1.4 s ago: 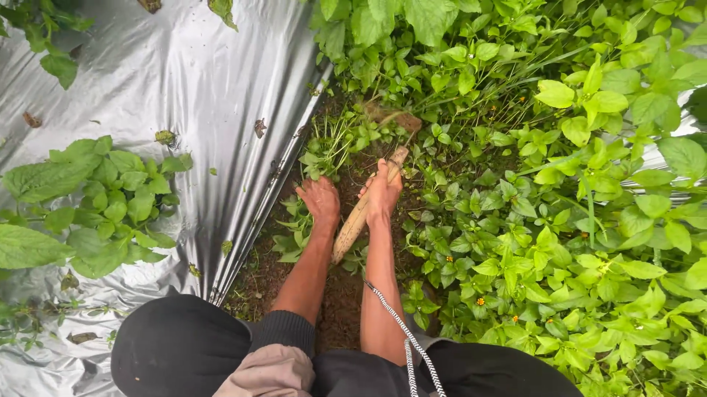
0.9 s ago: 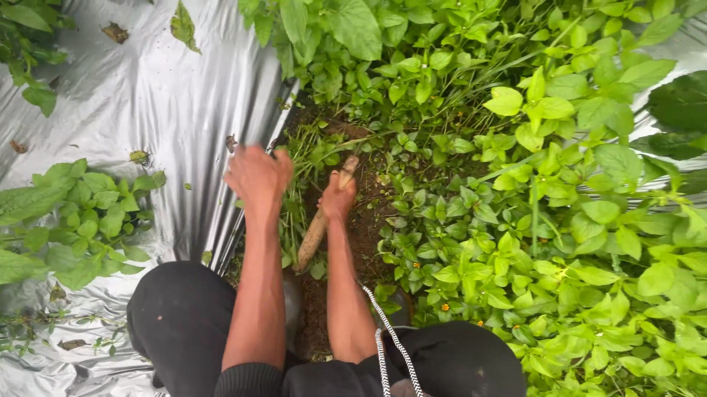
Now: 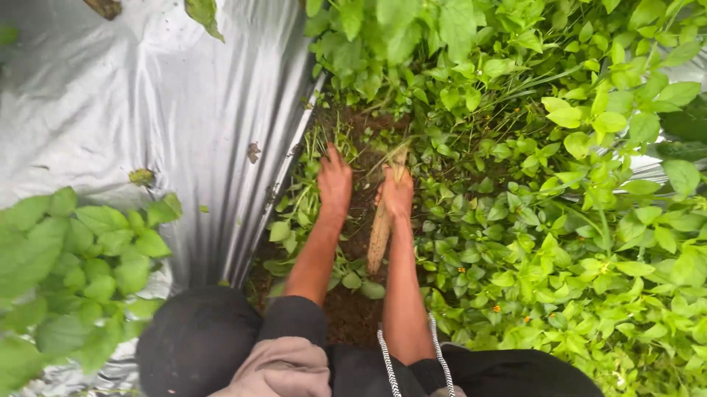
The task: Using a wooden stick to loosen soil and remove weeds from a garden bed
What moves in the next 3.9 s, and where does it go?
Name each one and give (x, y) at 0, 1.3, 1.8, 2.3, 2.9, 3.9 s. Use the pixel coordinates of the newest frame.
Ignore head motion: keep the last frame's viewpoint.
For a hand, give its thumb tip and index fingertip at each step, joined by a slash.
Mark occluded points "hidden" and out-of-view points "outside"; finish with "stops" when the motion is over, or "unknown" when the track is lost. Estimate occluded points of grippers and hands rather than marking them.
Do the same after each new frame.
small hoe with wooden handle: (393, 185) (373, 179) (384, 178) (388, 183) (389, 177) (389, 174)
left hand: (341, 160)/(331, 148) (342, 171)/(343, 167) (341, 169)/(343, 165) (332, 162)/(340, 162) stops
right hand: (387, 169)/(387, 176) (372, 169)/(372, 172) (378, 171)/(376, 171) (383, 173)/(380, 177) (381, 170)/(380, 173) (381, 167)/(378, 170)

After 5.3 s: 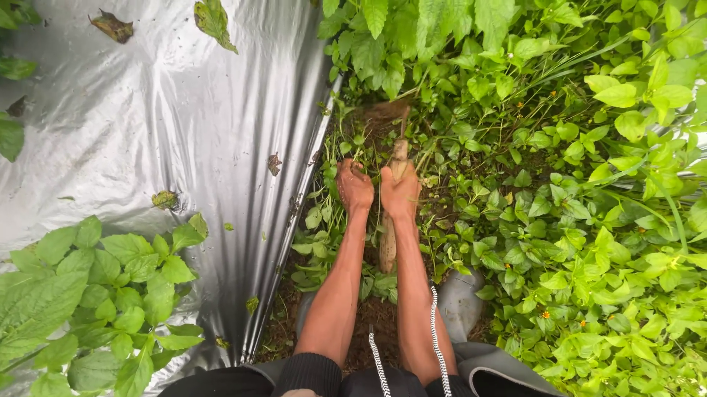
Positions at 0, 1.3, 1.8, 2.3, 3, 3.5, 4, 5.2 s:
small hoe with wooden handle: (398, 171) (413, 183) (393, 180) (401, 187) (399, 198) (405, 204) (415, 182) (391, 196)
left hand: (357, 172)/(364, 170) (355, 176)/(363, 175) (354, 175)/(362, 175) (357, 177)/(364, 175) (365, 175)/(345, 164) (360, 171)/(359, 170) (352, 177)/(358, 174) (345, 181)/(325, 154)
right hand: (386, 172)/(395, 168) (404, 178)/(402, 179) (388, 175)/(389, 177) (392, 182)/(391, 185) (392, 189)/(390, 193) (392, 197)/(393, 201) (405, 174)/(405, 176) (379, 189)/(377, 195)

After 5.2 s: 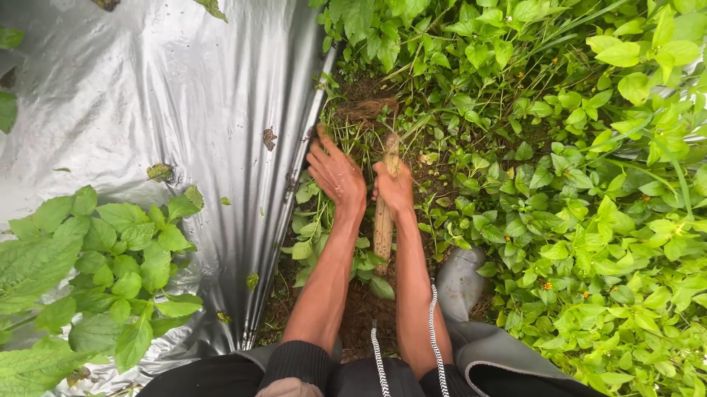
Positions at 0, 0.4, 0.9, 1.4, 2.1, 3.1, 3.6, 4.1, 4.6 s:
small hoe with wooden handle: (390, 174) (386, 168) (397, 161) (396, 161) (390, 170) (379, 175) (386, 176) stops
left hand: (343, 160)/(321, 131) (339, 161)/(341, 160) (340, 162)/(345, 159) (339, 165)/(345, 162) (333, 164)/(340, 163) (337, 168)/(336, 163) (327, 157)/(332, 151) (326, 160)/(336, 153) (326, 162)/(332, 153)
right hand: (378, 167)/(376, 173) (381, 162)/(379, 164) (381, 160)/(380, 160) (383, 160)/(382, 158) (379, 168)/(379, 169) (367, 174)/(367, 177) (372, 177)/(374, 182) (376, 171)/(373, 178) (371, 174)/(369, 175)

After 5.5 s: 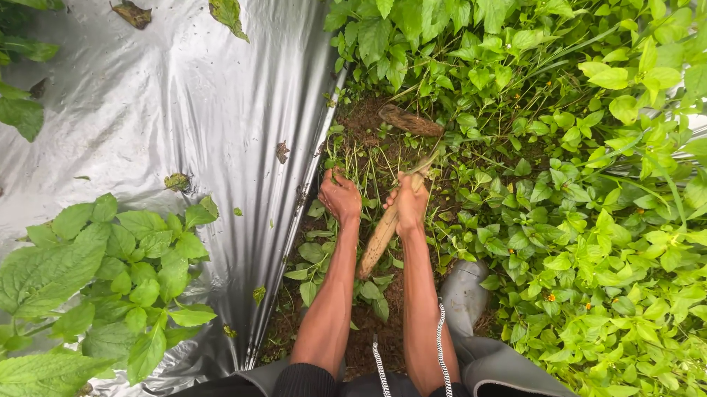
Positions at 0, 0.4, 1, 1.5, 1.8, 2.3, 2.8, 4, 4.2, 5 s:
small hoe with wooden handle: (408, 185) (398, 187) (432, 196) (420, 195) (416, 198) (421, 197) (427, 181) (411, 177) (402, 182) (396, 184)
bunch of pulled green weeds: (346, 182) (347, 184) (364, 200) (372, 190) (371, 187) (372, 179) (367, 184) (362, 181) stops
left hand: (339, 178)/(345, 172) (339, 178)/(347, 174) (372, 189)/(368, 184) (386, 186)/(352, 170) (376, 181)/(363, 177) (379, 176)/(371, 179) (369, 180)/(369, 184) stops
right hand: (398, 176)/(393, 180) (382, 185)/(383, 189) (418, 190)/(417, 193) (408, 191)/(406, 195) (405, 192)/(404, 197) (409, 194)/(410, 196) (415, 176)/(416, 180) (398, 180)/(398, 181) (393, 181)/(394, 178) (387, 179)/(390, 177)

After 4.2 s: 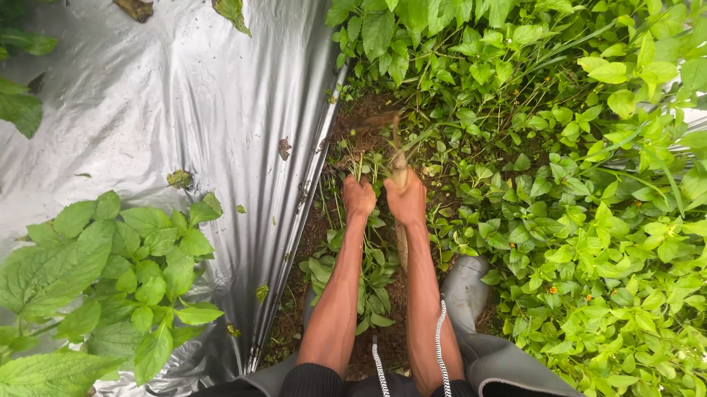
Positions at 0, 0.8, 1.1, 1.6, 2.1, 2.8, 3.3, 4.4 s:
small hoe with wooden handle: (400, 182) (394, 184) (414, 184) (420, 196) (422, 186) (388, 197) (396, 197) (406, 186)
bunch of pulled green weeds: (360, 182) (359, 184) (368, 196) (378, 185) (383, 181) (371, 190) (374, 197) (375, 187)
left hand: (366, 179)/(369, 186) (366, 182)/(369, 188) (373, 194)/(374, 198) (370, 183)/(350, 182) (361, 177)/(334, 182) (347, 194)/(351, 191) (355, 198)/(359, 198) (352, 189)/(351, 188)
right hand: (391, 182)/(392, 178) (385, 180)/(387, 177) (402, 179)/(403, 179) (409, 186)/(410, 189) (412, 175)/(413, 180) (375, 198)/(377, 201) (384, 195)/(382, 197) (394, 185)/(394, 189)

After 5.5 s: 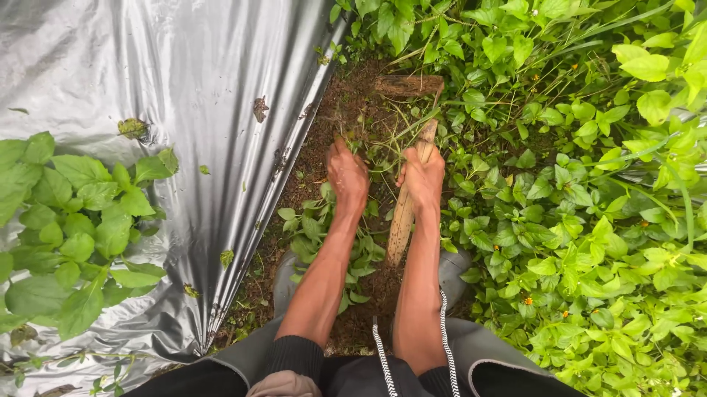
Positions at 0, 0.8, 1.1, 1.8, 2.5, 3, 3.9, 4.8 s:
small hoe with wooden handle: (419, 160) (423, 172) (430, 170) (479, 226) (458, 223) (439, 196) (455, 189) (500, 193)
left hand: (354, 163)/(338, 138) (351, 151)/(346, 110) (352, 148)/(355, 116) (436, 173)/(441, 155) (482, 163)/(487, 157) (496, 161)/(510, 151) (475, 121)/(468, 103) (462, 130)/(450, 128)
right hand: (408, 153)/(408, 156) (411, 162)/(410, 166) (418, 161)/(417, 167) (479, 209)/(478, 218) (464, 208)/(457, 215) (456, 186)/(449, 194) (470, 174)/(467, 181) (506, 176)/(503, 180)

